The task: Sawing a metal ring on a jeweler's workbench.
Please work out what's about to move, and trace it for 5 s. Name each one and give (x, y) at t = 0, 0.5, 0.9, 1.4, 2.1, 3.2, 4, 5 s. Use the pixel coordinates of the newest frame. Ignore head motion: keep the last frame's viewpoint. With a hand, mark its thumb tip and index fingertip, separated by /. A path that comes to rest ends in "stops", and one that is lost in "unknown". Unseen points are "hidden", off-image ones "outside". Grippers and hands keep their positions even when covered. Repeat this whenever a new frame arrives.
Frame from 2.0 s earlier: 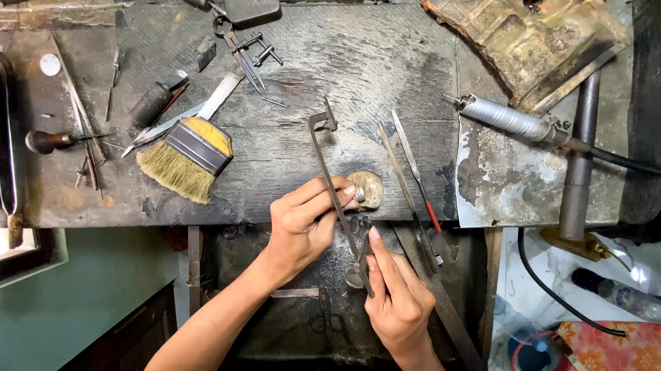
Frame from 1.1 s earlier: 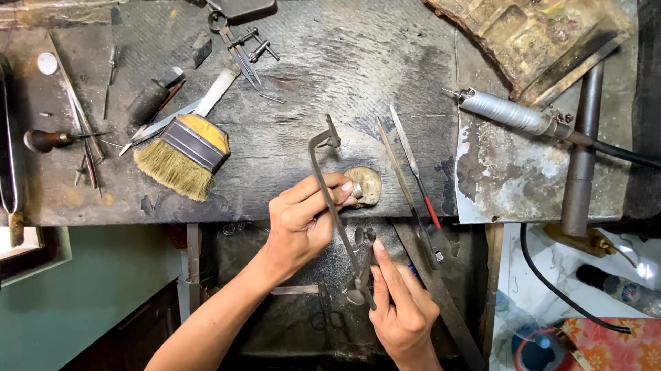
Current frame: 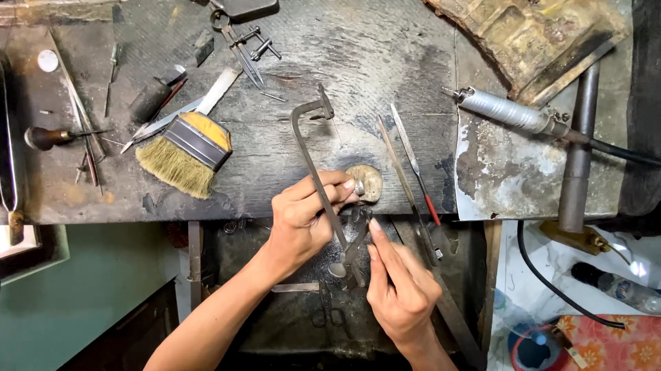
jeweler's saw: (327, 206) (324, 208) (343, 220) (348, 206) (342, 196) (350, 229) (351, 193) (322, 199)
right hand: (373, 247)/(374, 225) (369, 246)/(371, 225) (381, 264)/(380, 241) (381, 258)/(382, 234) (374, 245)/(375, 220) (383, 268)/(385, 249) (381, 262)/(381, 224) (372, 243)/(371, 219)

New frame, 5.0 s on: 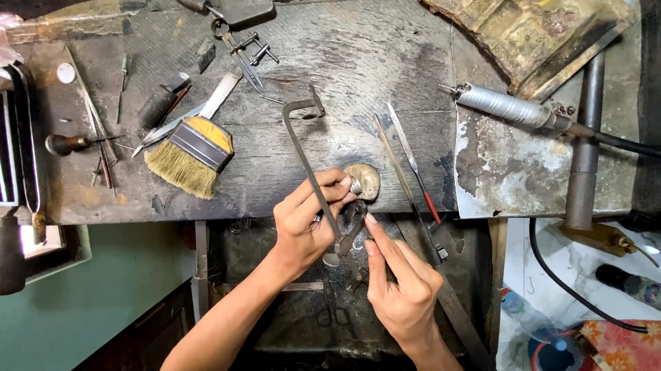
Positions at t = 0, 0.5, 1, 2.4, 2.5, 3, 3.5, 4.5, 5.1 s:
jeweler's saw: (321, 200) (332, 211) (349, 228) (387, 200) (385, 193) (341, 198) (341, 199) (334, 195) (347, 211)
silver metal ring: (355, 187) (355, 187) (355, 185) (334, 184) (333, 182) (334, 186) (335, 188) stops
left hand: (345, 196)/(346, 188) (344, 195)/(345, 188) (342, 194)/(346, 182) (326, 191)/(325, 178) (325, 191)/(325, 180) (329, 194)/(326, 175) (326, 200)/(324, 194) (329, 200)/(329, 197) (329, 198)/(331, 193)
right hand: (371, 243)/(369, 219) (375, 254)/(375, 228) (385, 270)/(387, 252) (369, 267)/(370, 243) (357, 268)/(367, 231) (356, 260)/(355, 229) (355, 259)/(356, 228) (356, 263)/(355, 227) (358, 273)/(361, 244)

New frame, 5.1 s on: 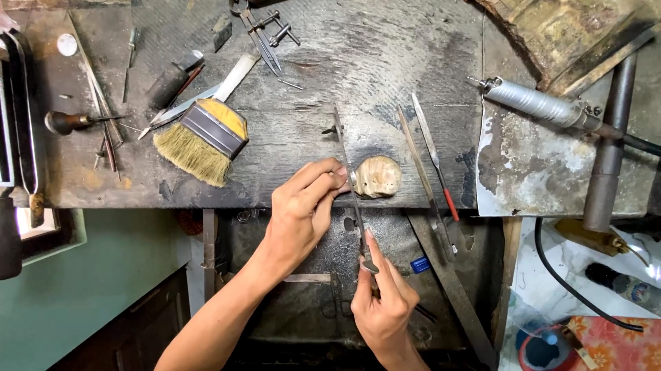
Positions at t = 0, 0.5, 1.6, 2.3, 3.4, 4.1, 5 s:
jeweler's saw: (355, 201) (358, 216) (353, 183) (349, 182) (358, 215) (430, 224) (338, 183)
right hand: (364, 265)/(369, 236) (363, 267)/(373, 245) (364, 247)/(368, 217) (362, 252)/(368, 217) (359, 266)/(369, 238) (380, 273)/(393, 252) (371, 246)/(372, 218)

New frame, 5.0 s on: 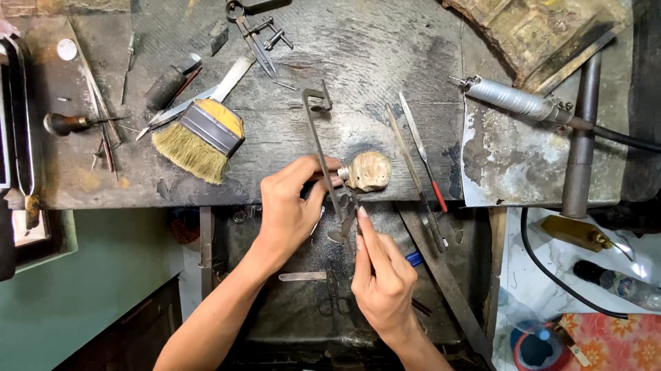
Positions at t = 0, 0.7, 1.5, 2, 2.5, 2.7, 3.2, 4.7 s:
jeweler's saw: (328, 180) (327, 177) (334, 193) (345, 212) (348, 187) (344, 180) (343, 175) (345, 174)
left hand: (329, 181)/(333, 170) (330, 182)/(339, 169) (328, 187)/(337, 174) (331, 187)/(333, 184) (334, 187)/(335, 180) (334, 186)/(333, 182) (336, 186)/(333, 181) (335, 184)/(338, 177)
right hand: (361, 240)/(361, 212) (356, 237)/(355, 209) (362, 259)/(363, 228) (369, 275)/(372, 244) (370, 259)/(372, 228) (363, 250)/(366, 223) stops

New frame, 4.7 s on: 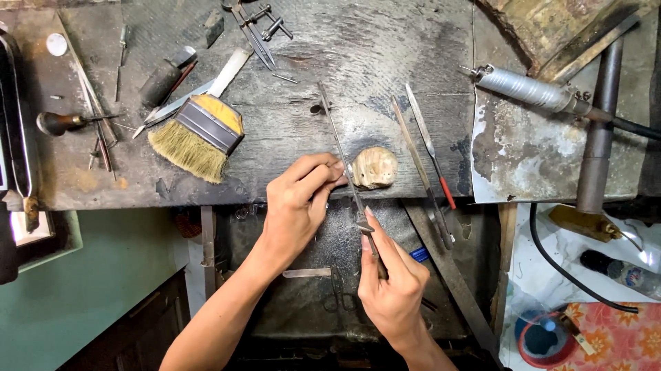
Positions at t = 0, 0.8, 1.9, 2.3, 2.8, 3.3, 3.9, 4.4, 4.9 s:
jeweler's saw: (346, 170) (354, 192) (350, 185) (360, 210) (475, 165) (509, 137) (516, 137) (511, 133) (522, 137)
silver metal ring: (347, 169) (346, 171) (346, 171) (346, 170) (357, 197) (366, 220) (374, 222) (380, 214) (378, 213)
left hand: (336, 181)/(339, 173) (336, 181)/(342, 171) (340, 182)/(339, 173) (338, 181)/(339, 172) (353, 205)/(362, 185) (369, 224)/(367, 215) (380, 227)/(379, 217) (377, 226)/(379, 198) (371, 218)/(373, 202)
right hand: (365, 244)/(370, 217) (369, 260)/(374, 237) (367, 253)/(370, 222) (367, 260)/(376, 237) (388, 241)/(400, 224) (396, 225)/(427, 185) (394, 222)/(430, 194) (389, 220)/(425, 193) (392, 219)/(431, 195)

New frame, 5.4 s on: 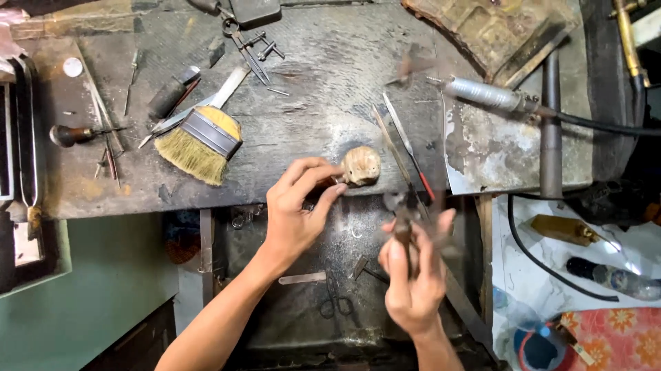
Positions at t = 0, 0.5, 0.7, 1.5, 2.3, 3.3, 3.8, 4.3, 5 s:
jeweler's saw: (429, 175) (342, 191) (332, 185) (327, 183) (325, 182) (325, 186) (329, 190) (362, 201) (380, 180)
silver metal ring: (340, 177) (340, 169) (336, 170) (336, 168) (334, 169) (335, 170) (334, 170) (334, 171) (334, 162)
left hand: (342, 189)/(342, 169) (330, 182)/(330, 172) (326, 179)/(330, 167) (322, 178)/(327, 174) (322, 183)/(330, 171) (320, 184)/(331, 167) (323, 182)/(331, 168) (327, 179)/(327, 167) (332, 179)/(331, 159)
right hand: (393, 245)/(398, 222) (364, 252)/(363, 221) (359, 242)/(359, 214) (356, 235)/(354, 209) (354, 238)/(352, 211) (355, 239)/(351, 211) (357, 240)/(353, 213) (367, 262)/(379, 236) (371, 241)/(371, 220)

